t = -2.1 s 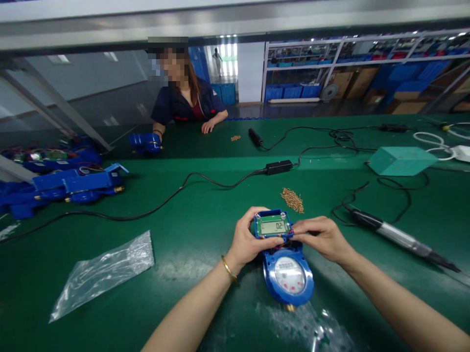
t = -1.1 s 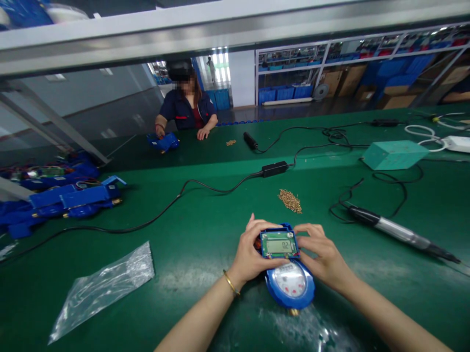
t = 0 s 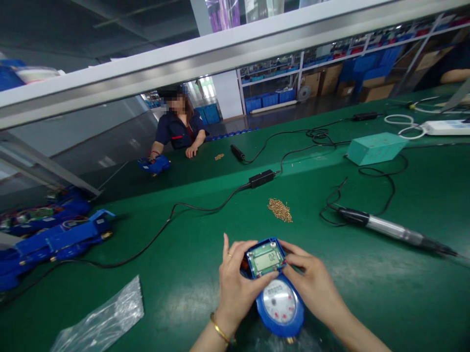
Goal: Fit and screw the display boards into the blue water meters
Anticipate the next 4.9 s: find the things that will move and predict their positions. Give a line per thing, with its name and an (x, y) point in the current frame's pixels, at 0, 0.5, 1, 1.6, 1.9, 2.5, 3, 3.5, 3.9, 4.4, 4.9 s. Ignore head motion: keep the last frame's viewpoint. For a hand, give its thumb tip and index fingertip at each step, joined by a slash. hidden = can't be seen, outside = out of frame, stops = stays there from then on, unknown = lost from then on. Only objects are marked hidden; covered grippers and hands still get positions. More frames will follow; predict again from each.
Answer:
right hand: (280, 262)/(272, 269) (282, 267)/(271, 251) (282, 269)/(273, 244) (276, 273)/(272, 259) (280, 264)/(277, 266) (285, 262)/(278, 267) (289, 272)/(286, 262) (281, 269)/(278, 264) (283, 266)/(278, 257) (286, 267)/(281, 256) (290, 260)/(286, 262)

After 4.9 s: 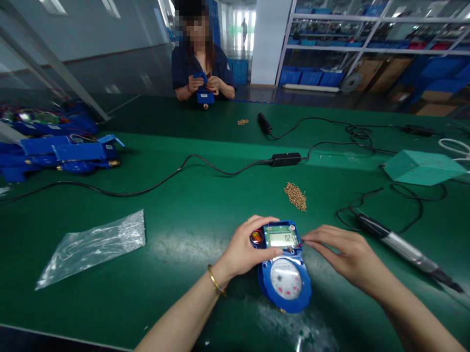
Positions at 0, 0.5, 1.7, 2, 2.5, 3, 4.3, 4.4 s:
left hand: (285, 254)/(282, 223) (284, 255)/(281, 224) (284, 266)/(283, 226) (284, 267)/(282, 227) (283, 264)/(278, 235) (283, 266)/(278, 235) (286, 267)/(283, 228) (286, 267)/(284, 228)
right hand: (309, 244)/(301, 244) (308, 248)/(298, 250) (320, 237)/(327, 253) (323, 220)/(328, 223) (263, 241)/(261, 239) (263, 233)/(265, 240) (302, 205)/(304, 210) (298, 202)/(298, 209)

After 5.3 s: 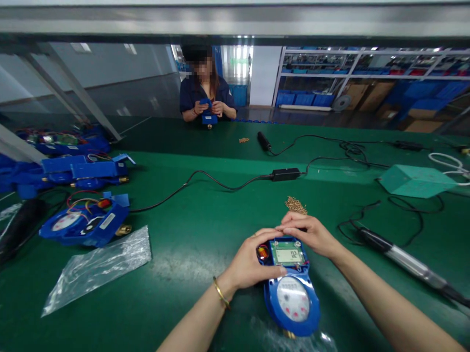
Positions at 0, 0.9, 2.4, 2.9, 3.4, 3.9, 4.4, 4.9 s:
black and silver electric screwdriver: (405, 260) (424, 213) (337, 161) (333, 162) (345, 160) (292, 186) (281, 182) (272, 183)
right hand: (286, 229)/(278, 229) (402, 200)/(402, 198) (318, 162)/(327, 157) (315, 163)/(322, 157) (330, 159)/(339, 152) (305, 178)/(314, 161) (286, 181)/(297, 168) (269, 198)/(273, 173)

